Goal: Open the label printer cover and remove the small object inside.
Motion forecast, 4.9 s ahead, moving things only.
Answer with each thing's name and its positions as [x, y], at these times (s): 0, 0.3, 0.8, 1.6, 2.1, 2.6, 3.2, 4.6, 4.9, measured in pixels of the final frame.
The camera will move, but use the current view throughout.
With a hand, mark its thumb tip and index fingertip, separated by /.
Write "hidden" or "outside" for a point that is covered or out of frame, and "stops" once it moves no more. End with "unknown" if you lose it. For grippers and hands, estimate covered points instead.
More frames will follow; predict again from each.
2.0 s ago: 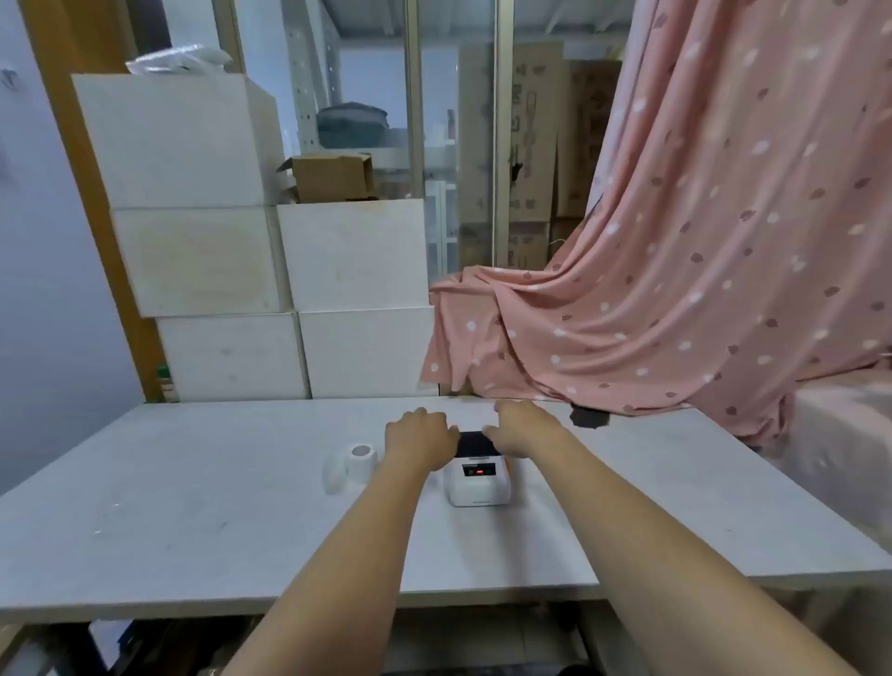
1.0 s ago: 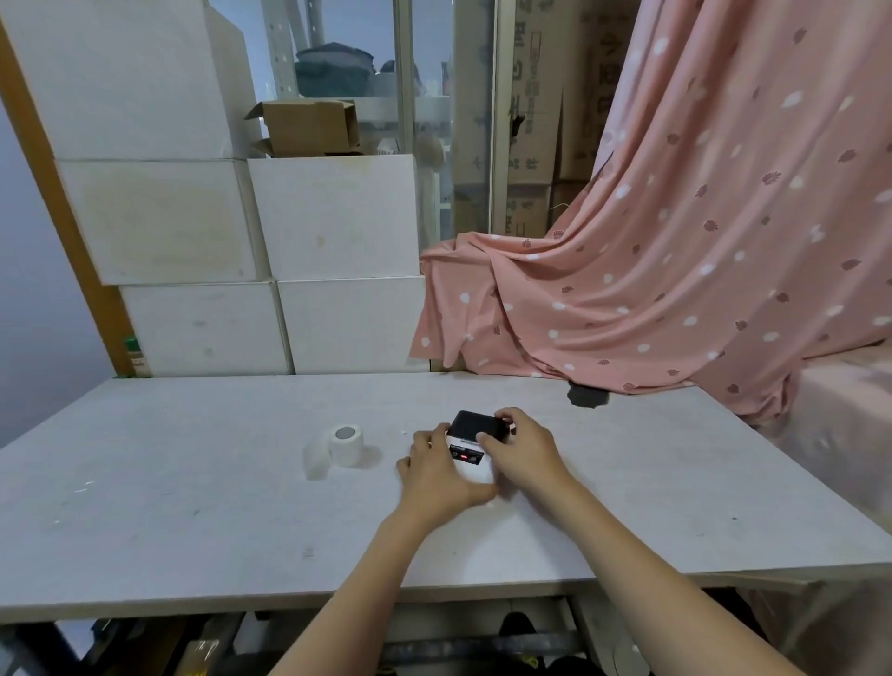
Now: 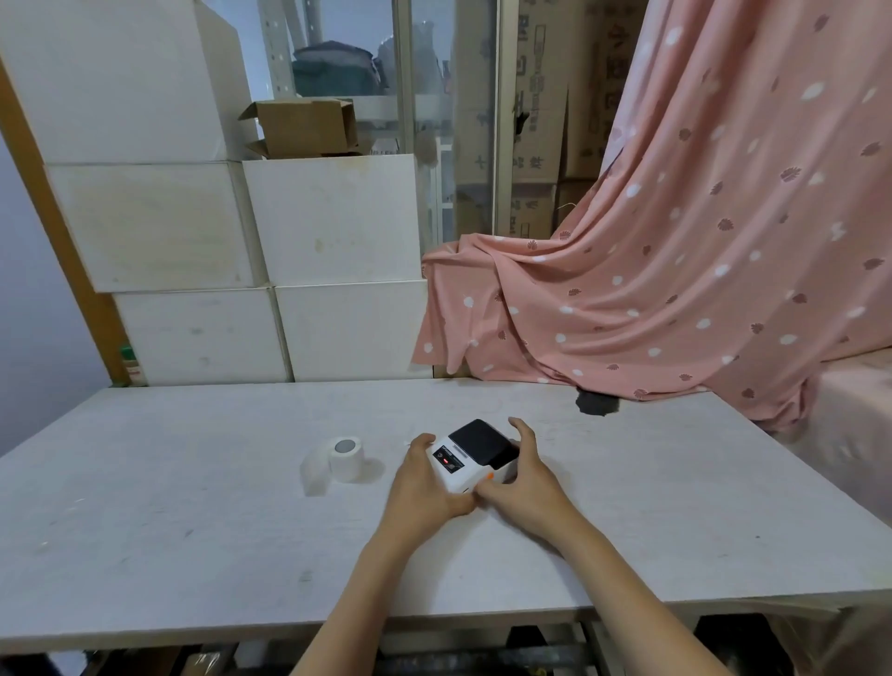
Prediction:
small white tube: hidden hidden hidden [477, 454] [477, 454] [477, 454] hidden [524, 434] [582, 463]
right hand: [480, 483]/[509, 414] [483, 488]/[516, 407] [473, 488]/[509, 411] [503, 464]/[484, 412] [519, 443]/[509, 426] [520, 427]/[533, 470] [488, 437]/[480, 436] [530, 440]/[538, 452] [584, 463]/[597, 474]

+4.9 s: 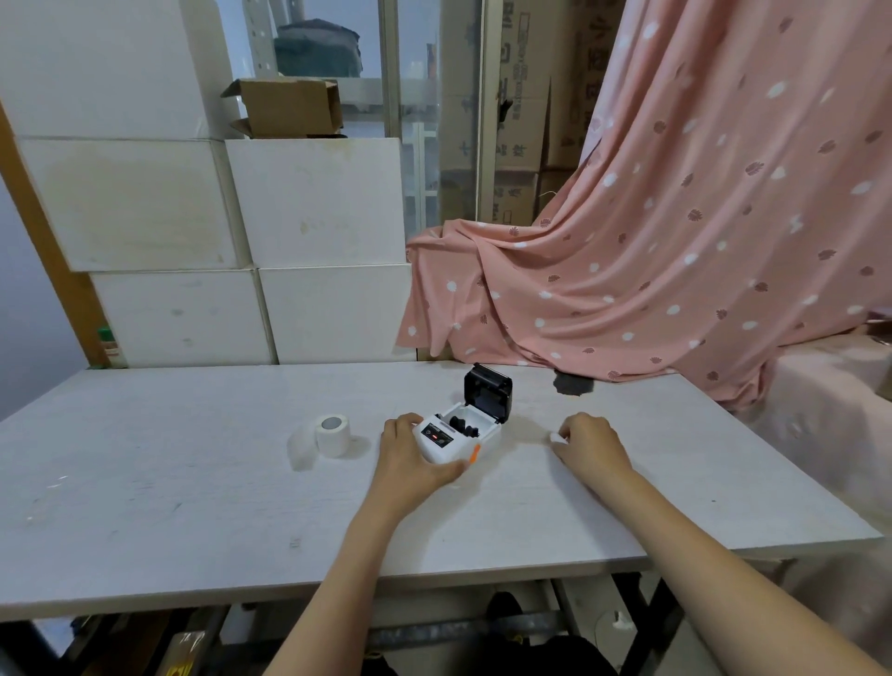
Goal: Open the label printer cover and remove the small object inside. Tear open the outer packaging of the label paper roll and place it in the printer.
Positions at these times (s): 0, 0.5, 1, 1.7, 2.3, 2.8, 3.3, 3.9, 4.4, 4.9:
white label paper roll: [332, 433] [332, 433] [332, 433] [332, 433] [332, 433] [319, 437] [325, 427] [318, 443] [328, 438] [314, 409]
left hand: [467, 462]/[424, 420] [477, 460]/[414, 436] [416, 465]/[435, 447] [450, 474]/[416, 436] [294, 415]/[299, 402] [283, 439]/[309, 428] [296, 420]/[314, 421] [315, 434]/[310, 456] [295, 452]/[303, 462] [295, 403]/[307, 419]
right hand: [559, 438]/[571, 447] [491, 436]/[501, 456] [452, 464]/[492, 437] [482, 477]/[475, 425] [361, 347]/[342, 316] [335, 435]/[342, 410] [327, 410]/[331, 389] [329, 444]/[337, 425] [328, 450]/[337, 427] [305, 423]/[305, 403]

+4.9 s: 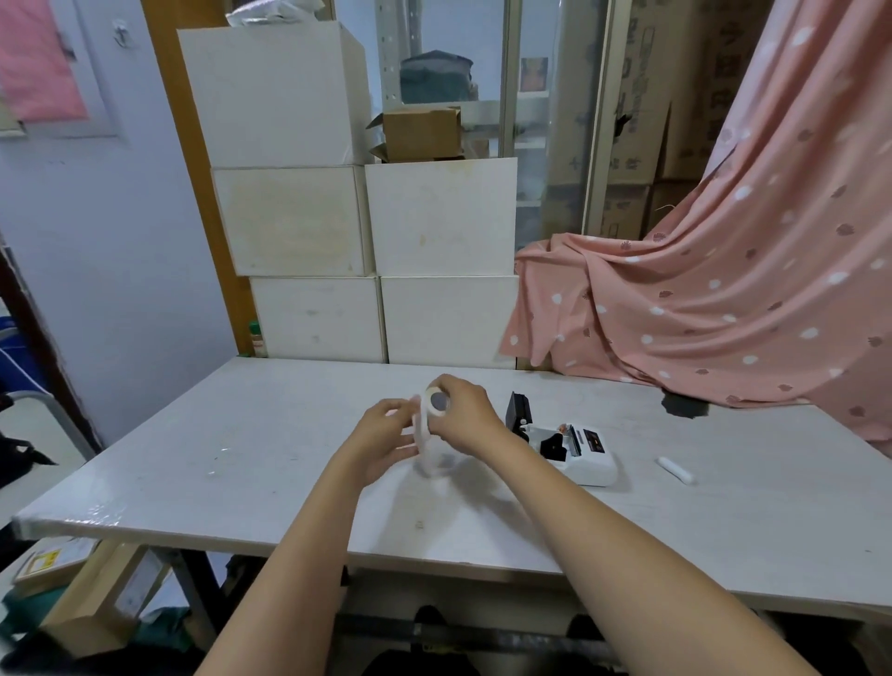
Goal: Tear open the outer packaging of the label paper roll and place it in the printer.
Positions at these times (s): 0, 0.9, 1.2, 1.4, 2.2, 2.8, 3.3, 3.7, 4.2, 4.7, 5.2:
white label paper roll: [438, 406] [561, 369] [595, 381] [591, 380] [582, 380] [590, 379] [592, 383] [582, 409] [560, 432] [556, 442] [554, 444]
left hand: [421, 399]/[427, 414] [577, 368]/[548, 388] [589, 362]/[580, 391] [584, 362]/[590, 381] [581, 370]/[584, 380] [584, 368]/[589, 379] [578, 376]/[565, 373] [557, 467]/[548, 431] [548, 466]/[559, 445] [545, 466]/[548, 452] [546, 469]/[543, 452]
right hand: [430, 418]/[429, 399] [543, 387]/[549, 366] [574, 388]/[578, 384] [587, 385]/[580, 386] [593, 363]/[572, 369] [597, 372]/[577, 364] [593, 384]/[582, 371] [582, 410]/[589, 390] [561, 432]/[549, 409] [553, 448]/[545, 424] [552, 448]/[543, 426]

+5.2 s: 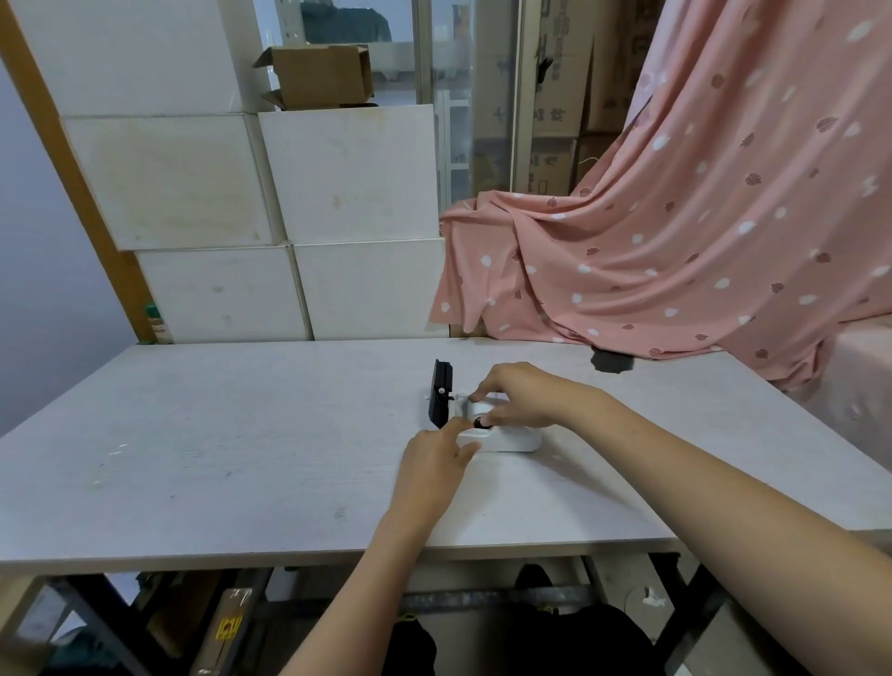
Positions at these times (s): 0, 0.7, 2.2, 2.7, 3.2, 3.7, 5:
white label paper roll: [481, 413] [489, 411] [489, 411] [486, 410] [500, 412] hidden hidden
left hand: [474, 438]/[472, 421] [485, 434]/[481, 390] [483, 428]/[442, 360] [493, 419]/[450, 355] [513, 440]/[488, 361] [512, 452]/[498, 381] [457, 411]/[478, 394]
right hand: [480, 417]/[472, 395] [511, 386]/[514, 393] [547, 400]/[547, 400] [556, 405]/[552, 405] [551, 405]/[550, 402] [547, 404]/[549, 405] [517, 388]/[513, 421]

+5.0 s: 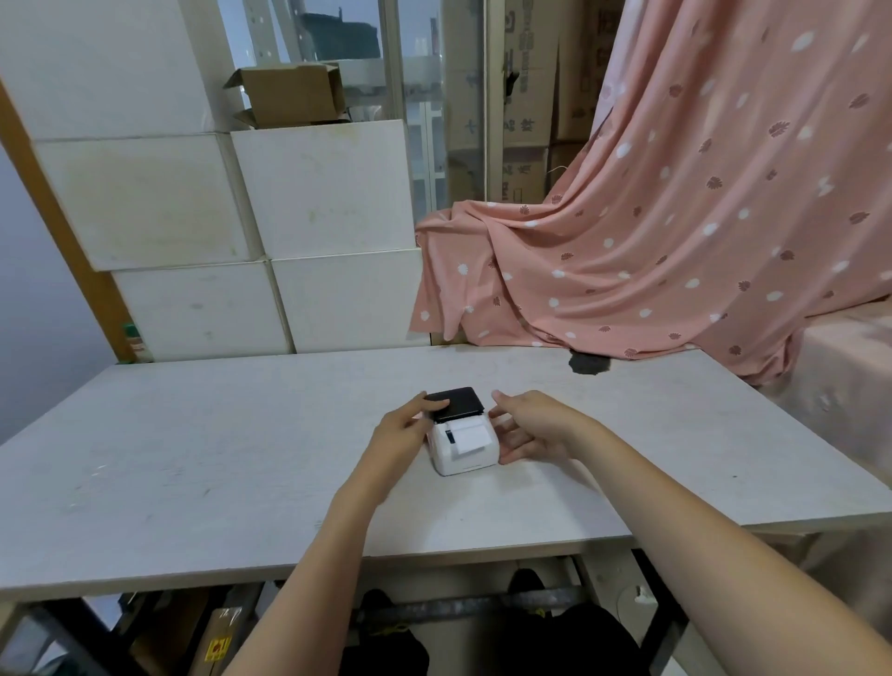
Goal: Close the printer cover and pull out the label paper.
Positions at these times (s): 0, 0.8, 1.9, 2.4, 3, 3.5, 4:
left hand: [433, 418]/[454, 400] [453, 403]/[432, 403] [460, 460]/[442, 421] [459, 458]/[443, 420] [467, 464]/[455, 423] [473, 466]/[450, 420] [472, 463]/[448, 419]
right hand: [493, 393]/[491, 426] [462, 404]/[485, 418] [488, 438]/[473, 430] [477, 428]/[479, 414] [458, 452]/[480, 410] [464, 462]/[470, 425] [461, 461]/[469, 421]

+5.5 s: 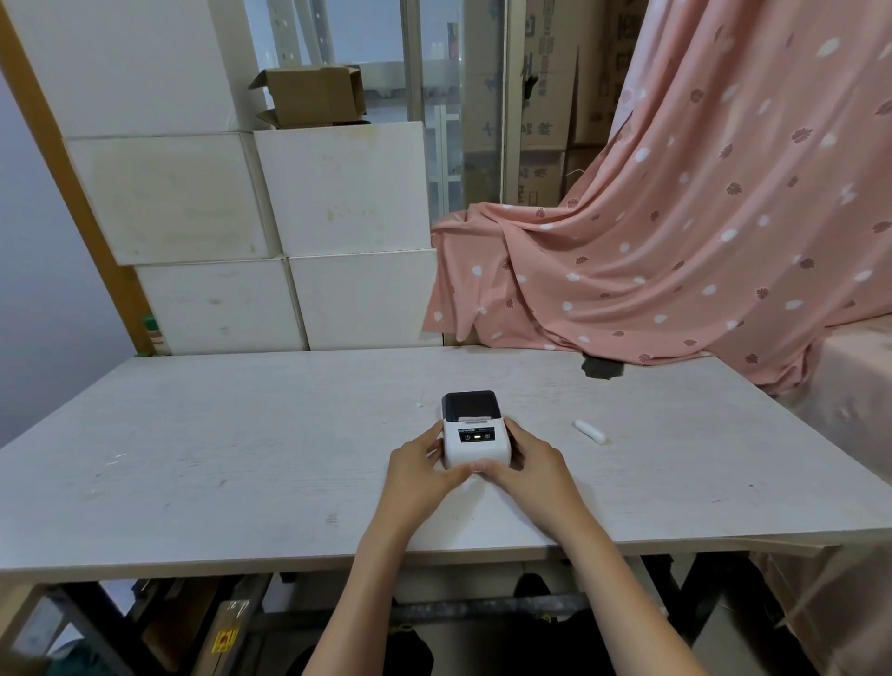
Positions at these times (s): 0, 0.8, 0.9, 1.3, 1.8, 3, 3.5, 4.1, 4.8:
right hand: [475, 464]/[482, 424] [475, 465]/[482, 424] [476, 464]/[482, 425] [475, 464]/[482, 425] [497, 439]/[494, 420] [490, 430]/[490, 423] [495, 432]/[493, 420] [495, 431]/[491, 422] [511, 430]/[497, 427]

